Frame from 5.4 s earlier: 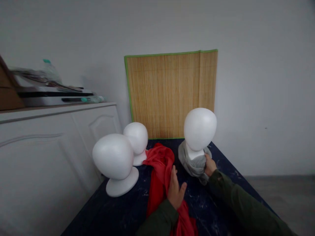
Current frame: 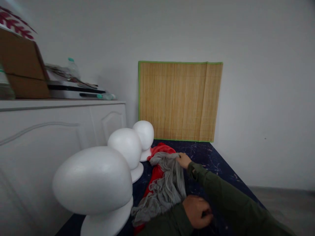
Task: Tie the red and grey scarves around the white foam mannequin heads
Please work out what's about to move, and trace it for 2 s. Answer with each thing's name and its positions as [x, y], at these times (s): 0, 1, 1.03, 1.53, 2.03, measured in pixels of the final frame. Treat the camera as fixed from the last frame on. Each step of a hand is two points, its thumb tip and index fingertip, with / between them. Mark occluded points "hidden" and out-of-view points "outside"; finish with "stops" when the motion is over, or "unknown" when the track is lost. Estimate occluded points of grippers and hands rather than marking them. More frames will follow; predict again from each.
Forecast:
grey scarf: [165, 184] [216, 212] [217, 214] [221, 212] [226, 213]
left hand: [211, 219]/[210, 215] [202, 178]/[200, 176] [202, 177]/[200, 175] [222, 186]/[220, 165] [208, 196]/[215, 196]
right hand: [175, 158]/[173, 158] [261, 205]/[251, 200] [263, 206]/[253, 201] [224, 205]/[214, 194] [229, 175]/[223, 177]

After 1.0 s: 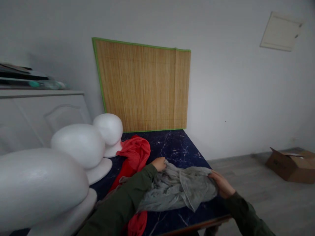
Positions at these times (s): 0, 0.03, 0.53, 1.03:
left hand: [169, 163]/[168, 161] [169, 162]/[168, 161] [174, 167]/[175, 149] [163, 178]/[171, 176]
right hand: [208, 174]/[203, 172] [210, 174]/[206, 172] [178, 181]/[173, 174] [184, 156]/[181, 158]

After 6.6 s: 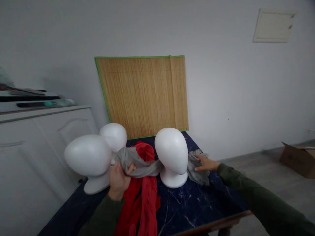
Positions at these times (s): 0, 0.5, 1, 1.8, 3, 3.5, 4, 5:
white foam mannequin head: [172, 155] [172, 155] [172, 155] [172, 155] [171, 155] [179, 133] [180, 127] [179, 128]
grey scarf: [145, 167] [170, 191] [178, 192] [178, 189] [173, 191] [176, 170] [178, 157] [176, 148]
coral red scarf: [149, 184] [149, 184] [149, 184] [149, 184] [149, 184] [149, 184] [140, 159] [167, 184]
left hand: [124, 161]/[130, 161] [173, 209]/[181, 203] [174, 204]/[181, 196] [185, 210]/[186, 207] [165, 183]/[167, 171] [170, 173]/[170, 165] [149, 170]/[144, 166] [163, 172]/[165, 172]
right hand: [196, 169]/[193, 157] [193, 179]/[191, 176] [183, 186]/[178, 192] [184, 188]/[174, 199] [185, 173]/[182, 168] unknown

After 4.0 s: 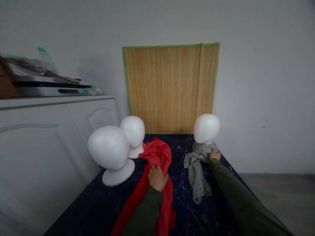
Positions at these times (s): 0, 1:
grey scarf: [198, 164] [204, 157]
coral red scarf: [159, 161] [201, 212]
left hand: [167, 174]/[161, 167] [186, 183]/[187, 184]
right hand: [211, 147]/[212, 146] [202, 187]/[193, 184]

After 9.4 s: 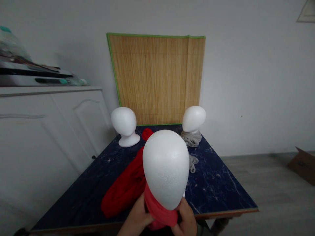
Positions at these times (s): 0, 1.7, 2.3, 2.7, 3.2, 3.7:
white foam mannequin head: [166, 172] [224, 134] [208, 133] stops
coral red scarf: [160, 213] [202, 155] [199, 154] stops
dark red scarf: [127, 184] [127, 184] [127, 184] [142, 160] [159, 160] hidden

